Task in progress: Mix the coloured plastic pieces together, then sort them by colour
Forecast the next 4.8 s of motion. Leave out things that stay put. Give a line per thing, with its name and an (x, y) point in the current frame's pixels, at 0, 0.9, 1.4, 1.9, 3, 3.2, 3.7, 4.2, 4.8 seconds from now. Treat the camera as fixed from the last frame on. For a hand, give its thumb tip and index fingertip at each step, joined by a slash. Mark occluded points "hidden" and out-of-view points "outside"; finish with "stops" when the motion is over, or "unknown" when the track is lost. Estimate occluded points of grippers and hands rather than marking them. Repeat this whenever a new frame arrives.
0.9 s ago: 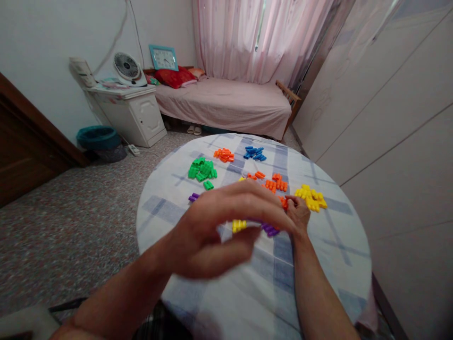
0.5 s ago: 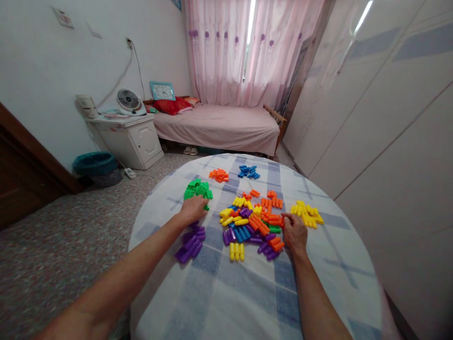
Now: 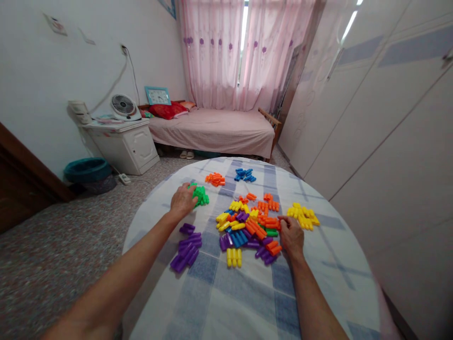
small orange plastic piece: (243, 200) (243, 200) (243, 200) (243, 200) (242, 196) (232, 183) (216, 173) hidden hidden
small orange plastic piece: (251, 196) (251, 196) (251, 196) (251, 196) (251, 196) (251, 196) (251, 196) (253, 197) (224, 176)
left hand: (197, 197)/(198, 189) (230, 207)/(230, 203) (228, 204)/(233, 205) (228, 204)/(232, 205) (242, 198)/(240, 195) (233, 185)/(230, 183) (218, 172)/(216, 170) (251, 200)/(253, 199) (225, 176)/(224, 178)

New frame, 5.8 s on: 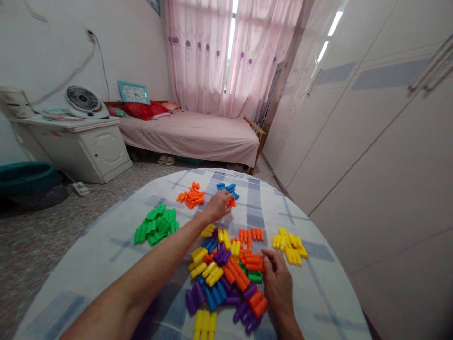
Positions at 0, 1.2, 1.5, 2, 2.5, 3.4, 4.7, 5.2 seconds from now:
orange plastic piece: (258, 234) (259, 234) (233, 207) (203, 194) hidden hidden hidden hidden
orange plastic piece: (245, 236) (245, 236) (245, 236) (245, 236) (248, 238) (205, 206) hidden hidden
yellow plastic piece: (236, 247) (236, 247) (236, 247) (236, 247) (236, 247) (236, 247) (220, 233) (265, 222)
left hand: (233, 211)/(238, 208) (259, 238)/(261, 232) (232, 212)/(235, 204) (206, 198)/(205, 194) (246, 242)/(248, 234) (212, 213)/(213, 202) (197, 243)/(207, 241) (200, 242)/(207, 239)
right hand: (267, 259)/(262, 253) (266, 259)/(260, 254) (266, 259)/(260, 254) (265, 259)/(260, 255) (265, 259)/(260, 255) (264, 258)/(260, 254) (216, 235)/(221, 229) (267, 219)/(261, 213)

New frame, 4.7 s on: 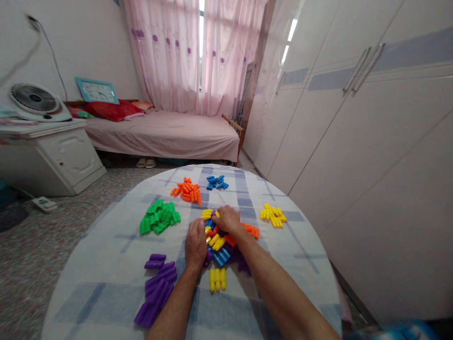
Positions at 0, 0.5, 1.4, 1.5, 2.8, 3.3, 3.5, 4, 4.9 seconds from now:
yellow plastic piece: (217, 215) (252, 201) hidden hidden hidden hidden hidden hidden hidden
yellow plastic piece: hidden (235, 221) (235, 221) (234, 219) (265, 199) hidden hidden hidden hidden
yellow plastic piece: (207, 214) (207, 214) (207, 214) (207, 214) (207, 214) (248, 195) (268, 199) (266, 200) hidden
right hand: (214, 216)/(217, 212) (254, 197)/(249, 194) (237, 216)/(233, 214) (235, 219)/(232, 218) (214, 212)/(211, 205) (245, 197)/(246, 191) (268, 199)/(270, 195) (262, 213)/(259, 208) (242, 231)/(240, 220)

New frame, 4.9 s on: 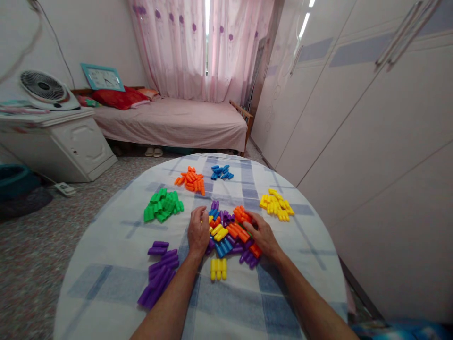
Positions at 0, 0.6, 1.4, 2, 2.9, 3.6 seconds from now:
yellow plastic piece: (219, 232) (219, 232) (224, 232) (282, 208) hidden hidden
yellow plastic piece: hidden (208, 227) (208, 227) (208, 227) (207, 228) (283, 200)
left hand: (205, 212)/(208, 208) (200, 213)/(207, 213) (202, 213)/(209, 213) (199, 212)/(207, 212) (190, 211)/(200, 209) (192, 211)/(202, 209)
right hand: (246, 223)/(244, 212) (254, 222)/(250, 217) (226, 239)/(225, 225) (283, 211)/(287, 205) (212, 227)/(210, 224) (284, 199)/(283, 195)

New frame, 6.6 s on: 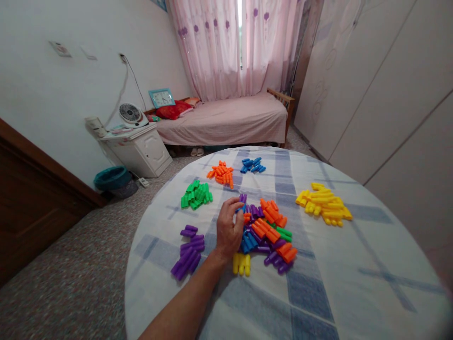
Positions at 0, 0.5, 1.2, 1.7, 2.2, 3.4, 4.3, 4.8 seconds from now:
green plastic piece: (284, 234) (291, 238) (300, 244) (200, 199) (195, 196) hidden hidden hidden
long orange plastic piece: (265, 231) (265, 231) (265, 231) (265, 231) (265, 231) (284, 243) stops
left hand: (242, 211)/(248, 206) (295, 245)/(291, 229) (299, 246)/(298, 241) (207, 202)/(207, 199) (202, 199)/(203, 196) (271, 229)/(272, 225) (269, 223)/(271, 222) (265, 220)/(270, 217)

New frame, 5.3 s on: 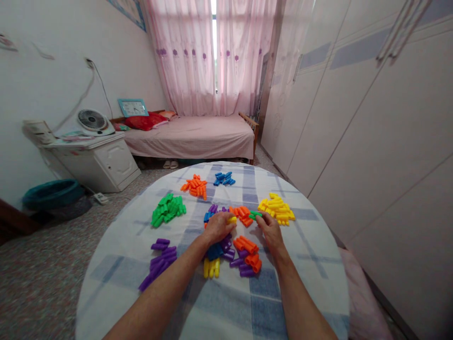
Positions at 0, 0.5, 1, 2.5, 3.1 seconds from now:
green plastic piece: (256, 215) (245, 218) (164, 203) hidden hidden
yellow plastic piece: (232, 220) (234, 233) (234, 233) (153, 249) (214, 265)
left hand: (236, 225)/(237, 221) (240, 220)/(243, 217) (163, 203)/(166, 199) (154, 258)/(153, 245) (209, 279)/(213, 258)

